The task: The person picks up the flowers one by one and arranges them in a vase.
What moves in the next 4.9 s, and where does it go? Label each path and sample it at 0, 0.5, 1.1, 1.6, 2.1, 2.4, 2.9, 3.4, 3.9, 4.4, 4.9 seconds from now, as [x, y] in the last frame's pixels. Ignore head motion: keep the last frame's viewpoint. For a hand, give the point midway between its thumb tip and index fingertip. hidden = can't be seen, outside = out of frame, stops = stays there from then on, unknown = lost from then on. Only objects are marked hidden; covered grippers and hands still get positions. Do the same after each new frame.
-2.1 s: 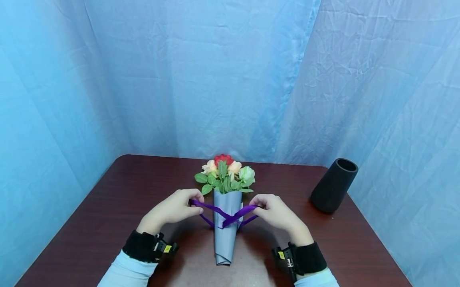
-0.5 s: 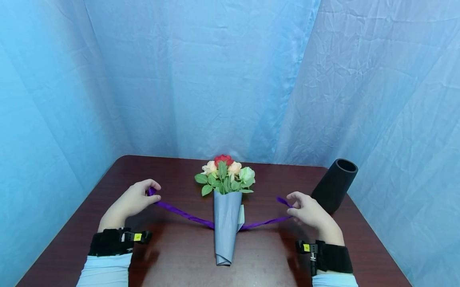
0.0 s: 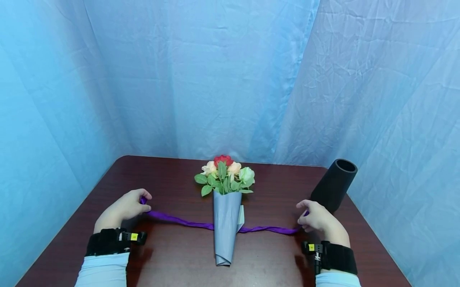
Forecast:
left hand: [152, 203] [141, 204] [145, 180] [152, 173] [170, 176] [180, 179] [197, 187] [209, 198] [218, 203] stops
right hand: [298, 214] [303, 215] [308, 187] [306, 178] [291, 182] [281, 185] [262, 192] [249, 202] [242, 209] [236, 212] [235, 214]

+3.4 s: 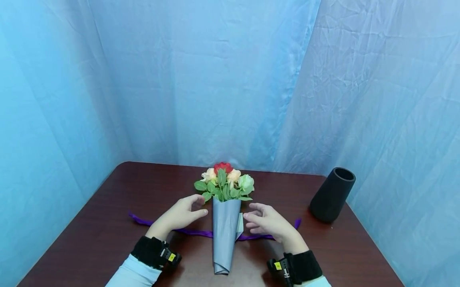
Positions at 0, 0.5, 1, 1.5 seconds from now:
left hand: [208, 204] [217, 209] stops
right hand: [248, 209] [241, 215] [235, 218] [234, 220]

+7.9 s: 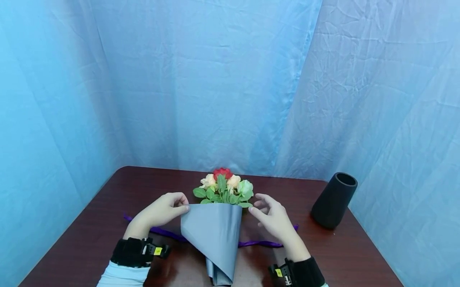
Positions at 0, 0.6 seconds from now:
left hand: [189, 208] [204, 210]

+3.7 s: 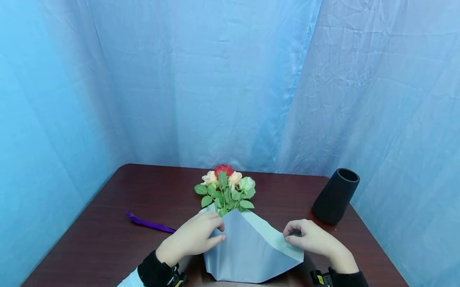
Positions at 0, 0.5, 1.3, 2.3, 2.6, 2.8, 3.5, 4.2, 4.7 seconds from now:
left hand: [225, 236] [226, 239] [222, 227] [206, 194] [204, 197] [203, 201] [201, 215] [205, 223] [204, 223]
right hand: [285, 236] [289, 246] [287, 225] [268, 201] [260, 202] [254, 202] [235, 207] [226, 219] [225, 220]

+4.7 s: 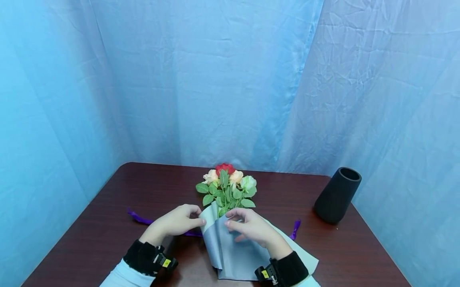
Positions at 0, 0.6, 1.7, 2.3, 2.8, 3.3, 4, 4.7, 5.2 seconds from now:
gray-blue and mint wrapping paper: [234, 247] [232, 248] [230, 249] [224, 250] [227, 259] [229, 264] [228, 254] stops
left hand: [206, 221] [206, 218] [210, 217] [182, 227] [167, 237] [160, 243] [172, 234] [201, 221] [210, 216]
right hand: [227, 218] [227, 217] [231, 215] [221, 220] [209, 237] [201, 247] [201, 246] [207, 239] [230, 213]

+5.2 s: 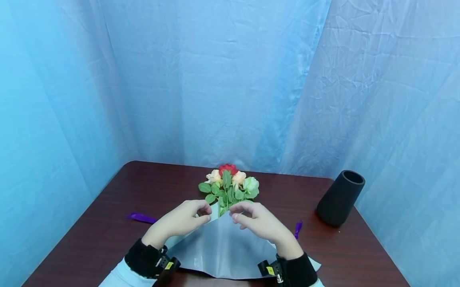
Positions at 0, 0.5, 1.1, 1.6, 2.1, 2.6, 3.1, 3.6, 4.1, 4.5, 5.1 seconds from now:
gray-blue and mint wrapping paper: [229, 247] [229, 247] [229, 247] [228, 244] [230, 244] [230, 243] [231, 247] [233, 251] [237, 255] [237, 256] [239, 260]
left hand: [212, 215] [211, 214] [208, 220] [205, 226] [201, 230] [200, 232] [196, 233] [193, 234] [195, 237] [193, 242] [193, 254]
right hand: [232, 213] [250, 209] [261, 221] [265, 228] [265, 230] [265, 231] [267, 235] [270, 234] [273, 238] [274, 241] [273, 252]

